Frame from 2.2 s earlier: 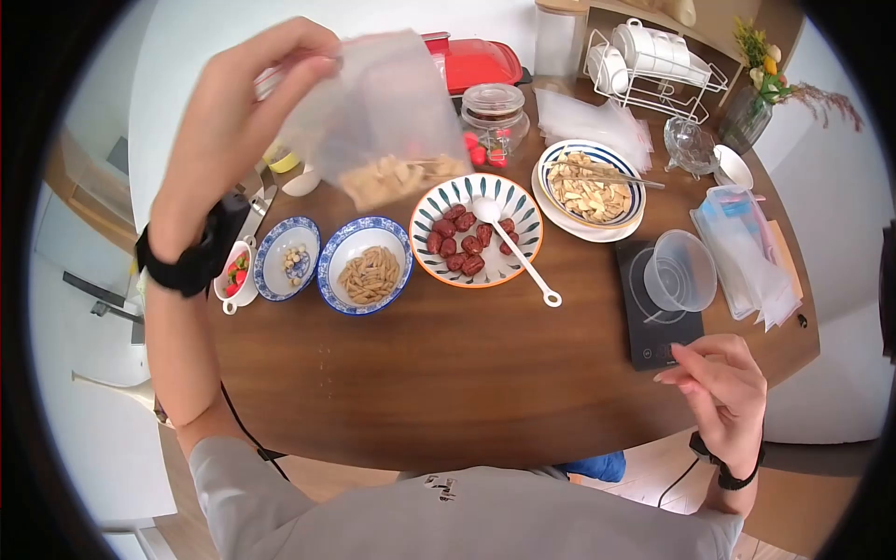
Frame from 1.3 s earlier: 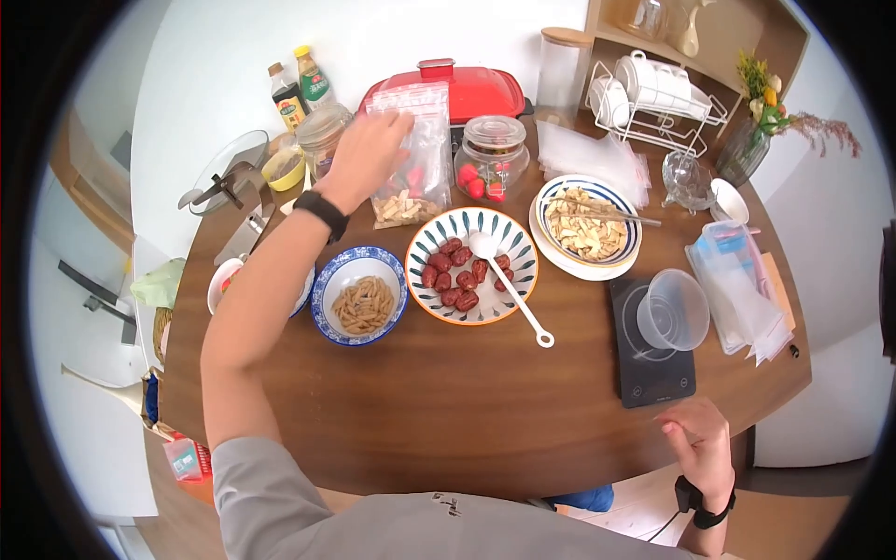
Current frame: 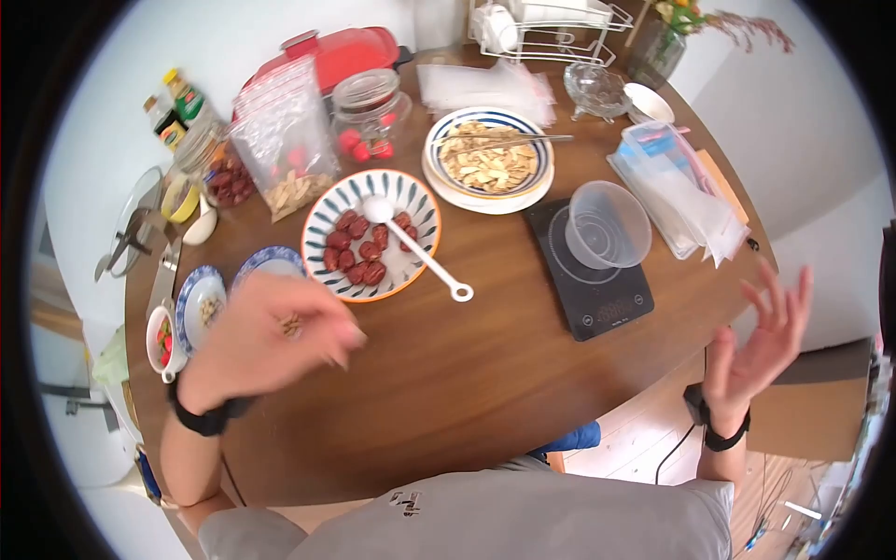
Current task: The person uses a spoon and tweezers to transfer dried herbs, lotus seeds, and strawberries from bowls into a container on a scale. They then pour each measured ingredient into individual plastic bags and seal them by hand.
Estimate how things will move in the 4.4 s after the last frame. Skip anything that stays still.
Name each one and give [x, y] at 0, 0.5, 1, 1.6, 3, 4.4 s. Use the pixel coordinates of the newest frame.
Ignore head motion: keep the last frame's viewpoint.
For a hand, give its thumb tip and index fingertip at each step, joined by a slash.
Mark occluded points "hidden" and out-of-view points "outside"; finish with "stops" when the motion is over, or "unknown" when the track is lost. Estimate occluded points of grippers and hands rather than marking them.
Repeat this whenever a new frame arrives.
long white spoon: [417, 249] [417, 249] [401, 203] [419, 183] [427, 209] [398, 214]
left hand: [346, 331]/[344, 339] [552, 441]/[548, 469] [545, 426]/[548, 450] stops
right hand: [725, 319]/[787, 273] [492, 323]/[447, 241] [428, 214]/[420, 200] [428, 180]/[421, 174] [480, 200]/[458, 208] [399, 206]/[392, 207]

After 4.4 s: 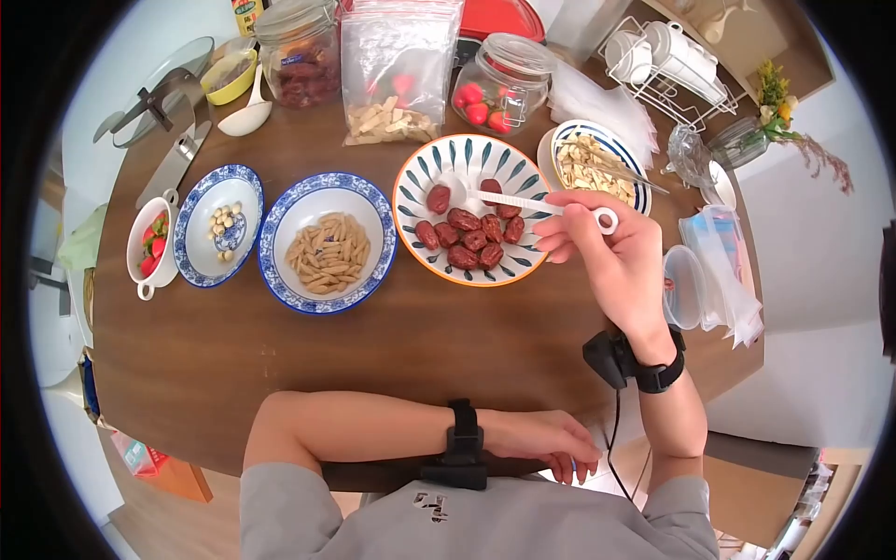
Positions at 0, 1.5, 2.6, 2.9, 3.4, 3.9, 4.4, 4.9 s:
long white spoon: [532, 204] [720, 332] [538, 224] [529, 225] [648, 245] [720, 335] [651, 283] [573, 229]
dried red date: hidden hidden [444, 223] [431, 217] [565, 197] [682, 293] hidden hidden
right hand: [574, 208]/[552, 201] [743, 365]/[736, 349] [597, 223]/[573, 221] [588, 225]/[561, 225] [708, 275]/[682, 261] [750, 363]/[739, 350] [696, 320]/[688, 299] [612, 258]/[600, 235]

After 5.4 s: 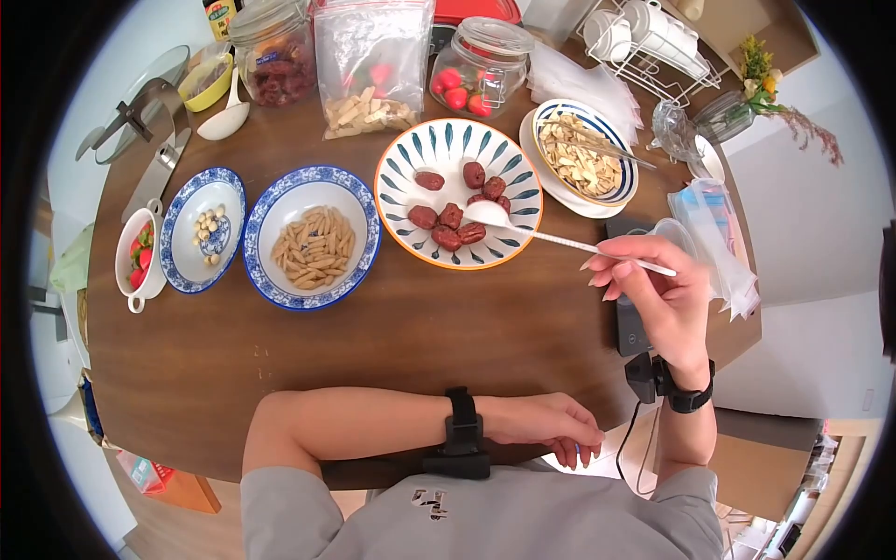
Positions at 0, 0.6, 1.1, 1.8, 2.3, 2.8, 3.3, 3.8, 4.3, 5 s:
long white spoon: [571, 244] [530, 243] [708, 274] [669, 270] [507, 224] [502, 233] stops
clear zip bag with red seal line: hidden hidden hidden hidden hidden hidden [735, 272] [778, 266] [711, 435] [694, 448]
dried red date: [472, 232] [441, 232] [650, 222] hidden hidden [673, 256] stops
left hand: [598, 440]/[590, 456] [599, 440]/[591, 458] [601, 437]/[594, 456] [601, 433]/[594, 452] [598, 437]/[591, 456] [595, 437]/[591, 454] [593, 435]/[590, 451] [623, 478]/[623, 480] [709, 398]/[757, 333] [657, 468]/[676, 460]
right hand: [619, 264]/[603, 245] [597, 242]/[573, 240] [748, 312]/[734, 298] [698, 319]/[694, 296] [540, 280]/[526, 247] [559, 310]/[545, 243] [765, 279]/[764, 293] [803, 273]/[802, 281] [728, 452]/[748, 451] [687, 522]/[707, 485]

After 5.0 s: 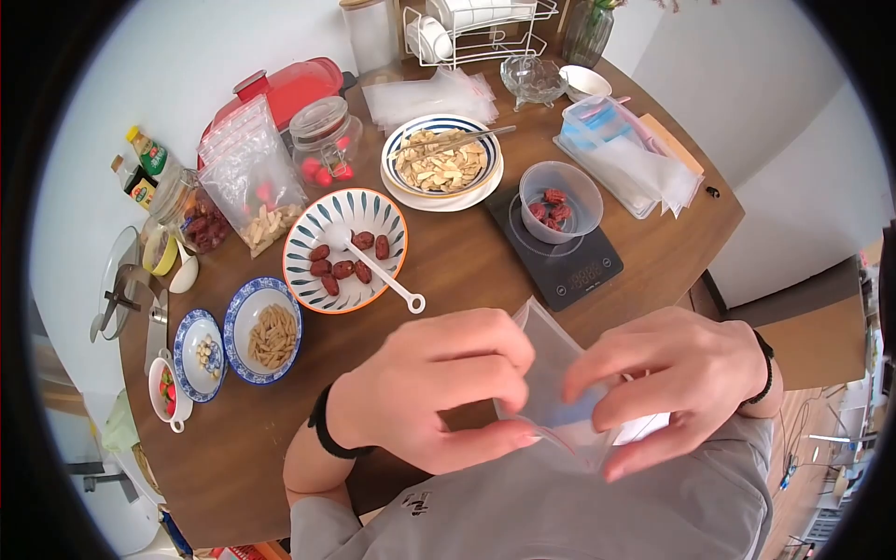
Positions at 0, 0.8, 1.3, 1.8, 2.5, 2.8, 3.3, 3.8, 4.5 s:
clear round plastic container: [560, 203] [560, 203] [560, 203] [560, 203] [566, 200] [586, 177] [542, 206] [558, 183] [561, 197]
clear zip bag with red seal line: [560, 385] [548, 332] [548, 348] [539, 329] [535, 326] [532, 326] [515, 321] [515, 303] [525, 309]
dried red date: [538, 210] [538, 210] [538, 210] [538, 210] [547, 211] [555, 185] [513, 219] hidden hidden
dried red date: [560, 213] [560, 213] [560, 213] [560, 213] [574, 206] [591, 177] [547, 211] hidden hidden
dried red date: [554, 196] [554, 196] [554, 196] [554, 196] [566, 189] [579, 147] [511, 194] hidden hidden
dried red date: [552, 224] [552, 224] [552, 224] [552, 224] [562, 228] [579, 210] [549, 237] hidden hidden
left hand: [515, 417]/[518, 405] [556, 453]/[539, 238] [524, 470]/[555, 296] [529, 403]/[530, 263] [525, 331]/[521, 236] [543, 339]/[526, 242] [540, 322]/[514, 233] [541, 336]/[501, 219] [499, 360]/[521, 290]
right hand: [613, 470]/[613, 422] [557, 418]/[588, 379] [568, 404]/[590, 384] [629, 225]/[632, 230] [605, 195]/[612, 218] [644, 172]/[662, 208] [615, 244]/[646, 256] [633, 216]/[666, 238] [617, 223]/[621, 246]

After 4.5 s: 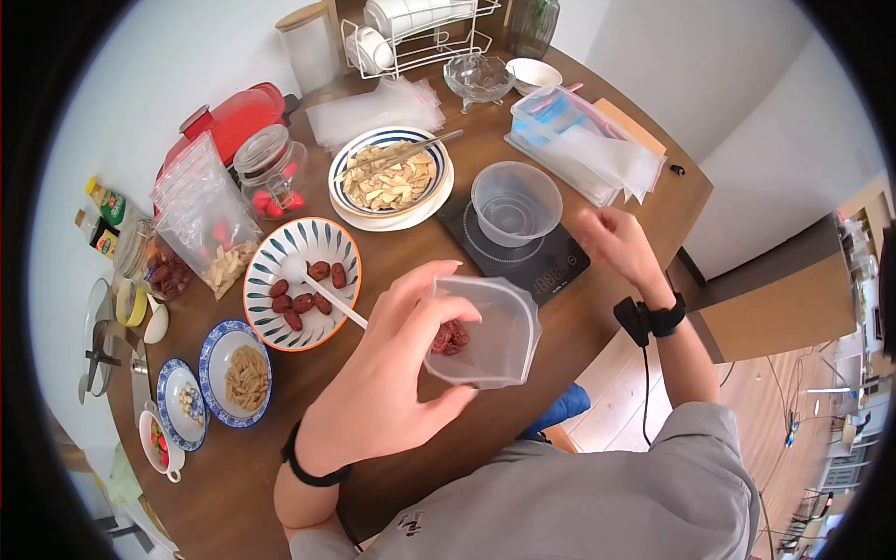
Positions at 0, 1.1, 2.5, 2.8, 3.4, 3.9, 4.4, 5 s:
clear zip bag with red seal line: [479, 333] [429, 196] [359, 203] [384, 191] [420, 197] [447, 252] [452, 312] [438, 353]
left hand: [460, 387]/[470, 316] [421, 338]/[377, 225] [397, 296]/[408, 255] [361, 268]/[409, 256] [395, 286]/[423, 270] [410, 302]/[434, 299] [404, 316]/[428, 306] [395, 335]/[417, 326]
right hand: [578, 219]/[584, 241] [499, 273]/[486, 272] [471, 278]/[460, 263] [474, 274]/[465, 264] [466, 288]/[462, 283] [480, 295]/[477, 293] [489, 315]/[477, 317] [485, 336]/[488, 343]

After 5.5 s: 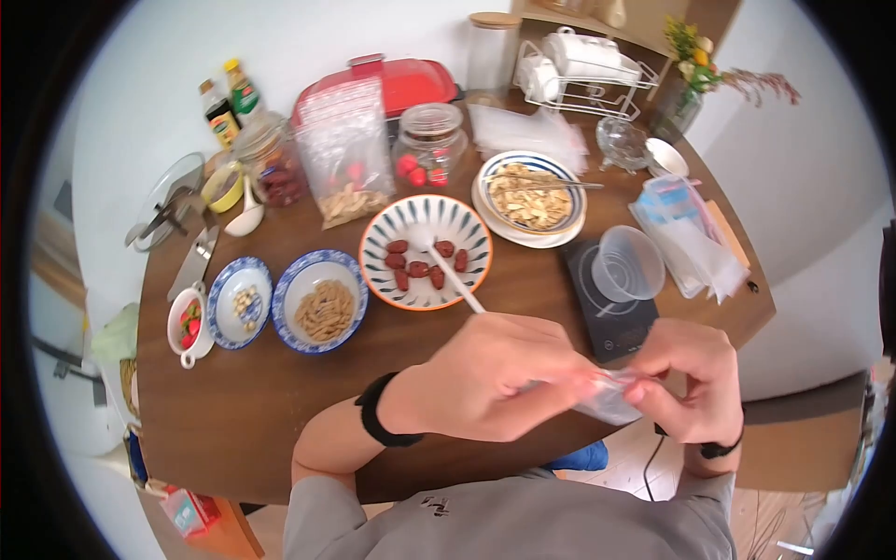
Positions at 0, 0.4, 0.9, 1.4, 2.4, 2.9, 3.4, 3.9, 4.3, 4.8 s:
clear zip bag with red seal line: [605, 395] [602, 432] [578, 440] [552, 431] [306, 168] [327, 164] [337, 169] [344, 171] [346, 169] [344, 163]
left hand: [570, 380]/[587, 370] [594, 428]/[597, 415] [524, 469]/[528, 435] [487, 474]/[466, 440] [273, 188]/[277, 189] [295, 180]/[299, 190] [302, 182]/[304, 193] [355, 229]/[335, 230] [356, 227]/[344, 215] [356, 217]/[346, 205]
right hand: [628, 383]/[635, 382] [614, 423]/[629, 416] [611, 450]/[635, 437] [612, 453]/[670, 429] [313, 121]/[317, 126] [334, 116]/[341, 115] [341, 124]/[348, 124] [360, 134]/[360, 124] [351, 128]/[345, 105] [353, 110]/[347, 87]

